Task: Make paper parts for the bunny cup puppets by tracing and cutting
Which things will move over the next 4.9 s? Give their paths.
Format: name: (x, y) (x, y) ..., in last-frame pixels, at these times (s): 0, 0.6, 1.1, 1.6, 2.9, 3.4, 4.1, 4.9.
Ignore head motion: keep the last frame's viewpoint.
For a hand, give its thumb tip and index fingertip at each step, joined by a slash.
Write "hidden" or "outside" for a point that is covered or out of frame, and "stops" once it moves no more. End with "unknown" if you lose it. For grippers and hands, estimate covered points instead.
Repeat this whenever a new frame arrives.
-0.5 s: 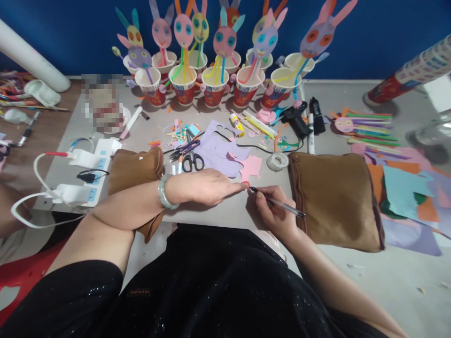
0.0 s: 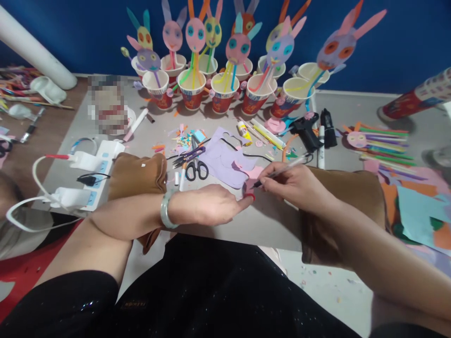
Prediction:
clear pen with black tip: (283, 170) (251, 168) (249, 168) (259, 177) (295, 197) (265, 196) (281, 192) (271, 192)
small red bottle cap: (249, 198) (249, 197) (249, 197) (250, 196) (250, 197) (248, 197) (259, 186) (253, 189)
left hand: (229, 213)/(249, 199) (236, 222)/(250, 200) (235, 218)/(250, 199) (233, 220)/(251, 196) (231, 220)/(251, 194) (230, 217)/(247, 200) (228, 207)/(231, 203) (224, 207)/(226, 206)
right hand: (260, 179)/(261, 184) (244, 182)/(246, 188) (242, 181)/(246, 186) (251, 177)/(253, 187) (272, 191)/(271, 200) (250, 202)/(247, 194) (259, 187)/(259, 182) (251, 192)/(249, 184)

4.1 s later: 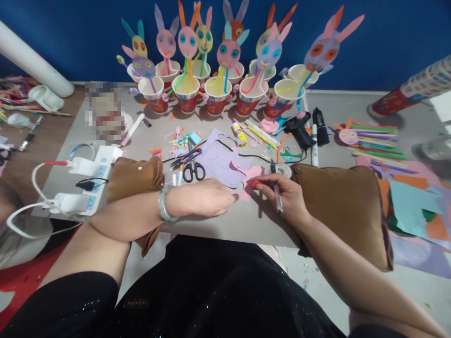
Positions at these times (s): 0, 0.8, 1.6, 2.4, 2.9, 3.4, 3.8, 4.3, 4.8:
clear pen with black tip: (276, 191) (267, 191) (271, 190) (271, 190) (271, 188) (271, 188) (270, 189) (299, 222) (259, 221)
left hand: (226, 207)/(229, 203) (222, 207)/(224, 206) (221, 207)/(223, 207) (221, 209)/(223, 206) (226, 204)/(228, 200) (229, 193)/(246, 191) (229, 194)/(247, 190) (226, 192)/(250, 188) (230, 194)/(250, 188)
right hand: (255, 186)/(255, 181) (248, 192)/(246, 183) (248, 191)/(249, 182) (247, 190)/(249, 184) (247, 191)/(250, 184) (249, 192)/(252, 184) (250, 191)/(252, 182) (274, 207)/(264, 202) (249, 208)/(243, 206)

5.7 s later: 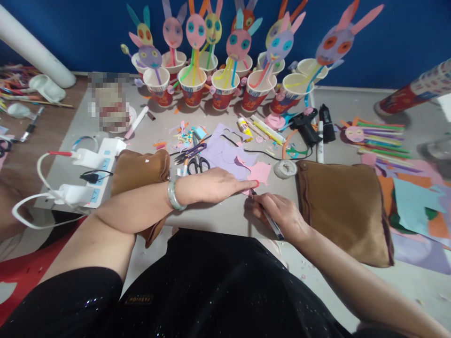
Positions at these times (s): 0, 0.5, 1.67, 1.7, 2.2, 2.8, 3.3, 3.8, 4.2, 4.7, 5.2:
clear pen with black tip: (267, 216) (276, 214) (266, 151) (265, 152) (260, 153) (272, 159) (294, 172) (296, 184) (290, 195) (265, 192) (348, 171)
small red bottle cap: (256, 184) (256, 183) (253, 181) (253, 180) (253, 179) (254, 180) (255, 182) (254, 184) (252, 188) (256, 187) (335, 159)
left hand: (230, 188)/(255, 183) (230, 187)/(255, 183) (241, 204)/(254, 183) (240, 203)/(254, 183) (237, 198)/(255, 183) (238, 204)/(254, 183) (238, 205)/(255, 182) (236, 204)/(255, 182) (239, 199)/(251, 185) (242, 196)/(243, 197) (236, 198)/(237, 200)
right hand: (257, 203)/(253, 206) (262, 203)/(257, 203) (253, 165)/(254, 170) (253, 165)/(254, 170) (250, 167)/(252, 173) (260, 167)/(260, 173) (268, 174)/(271, 183) (272, 180)/(275, 192) (272, 187)/(269, 178) (254, 187)/(247, 178) (318, 158)/(321, 147)

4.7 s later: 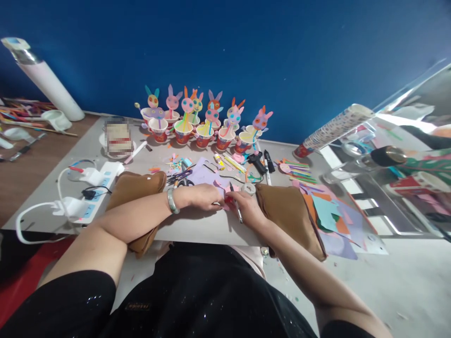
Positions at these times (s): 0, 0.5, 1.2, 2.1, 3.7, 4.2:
clear pen with black tip: (236, 203) (278, 187) (283, 177) (261, 175) (264, 176) (264, 176)
small red bottle cap: (230, 199) (271, 180) (278, 178) hidden (277, 179) (277, 179)
black-handled scissors: (184, 181) (184, 181) (184, 181) (184, 181) (187, 185) (194, 183)
left hand: (221, 209)/(221, 211) (216, 211)/(218, 213) (215, 212)/(212, 217) (219, 214)/(213, 216) (225, 218)/(222, 217) (222, 217)/(222, 220)
right hand: (229, 202)/(224, 196) (265, 181)/(266, 174) (277, 178)/(277, 173) (266, 174)/(264, 170) (189, 191)/(190, 189) (194, 185)/(200, 181)

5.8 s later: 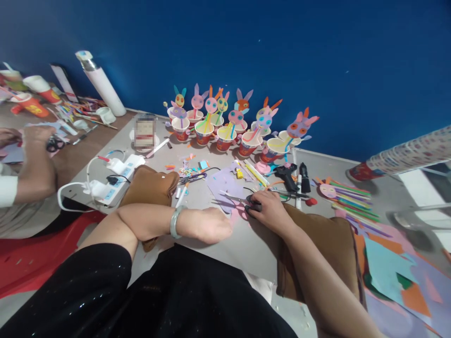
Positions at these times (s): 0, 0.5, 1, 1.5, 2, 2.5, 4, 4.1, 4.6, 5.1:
pink paper scrap: (237, 212) (236, 214) (237, 213) (238, 213) (251, 202) (252, 199) (236, 172) (239, 166) (240, 163) (248, 175)
black-handled scissors: (244, 203) (242, 204) (248, 199) (247, 201) (270, 195) (270, 194) (250, 203) (254, 202) (250, 200) (249, 201)
left hand: (223, 231)/(217, 236) (222, 231)/(216, 237) (220, 231)/(214, 236) (223, 227)/(220, 231) (246, 209)/(240, 194) (248, 206)/(242, 197) (241, 173)/(235, 174) (239, 171)/(233, 172) (238, 169)/(232, 170) (245, 184)/(238, 185)
right hand: (250, 208)/(253, 206) (247, 208)/(253, 209) (251, 205)/(254, 202) (249, 206)/(255, 206) (260, 200)/(271, 201) (260, 199)/(271, 200) (248, 211)/(251, 219) (255, 209)/(254, 216) (246, 209)/(250, 218) (244, 210)/(249, 217)

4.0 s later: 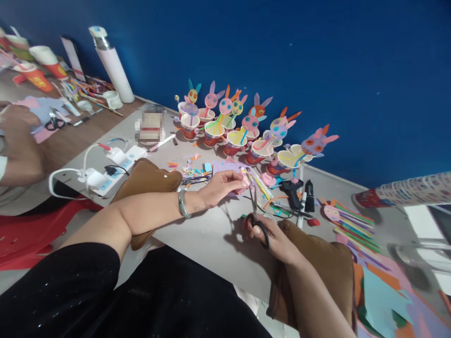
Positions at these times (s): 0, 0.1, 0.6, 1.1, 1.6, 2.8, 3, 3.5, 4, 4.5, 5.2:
pink paper scrap: (244, 181) (247, 176) (249, 173) (256, 187) (259, 189) stops
left hand: (249, 183)/(241, 184) (247, 181)/(240, 181) (246, 179)/(239, 178) (251, 196)/(243, 196) (254, 199)/(244, 196) stops

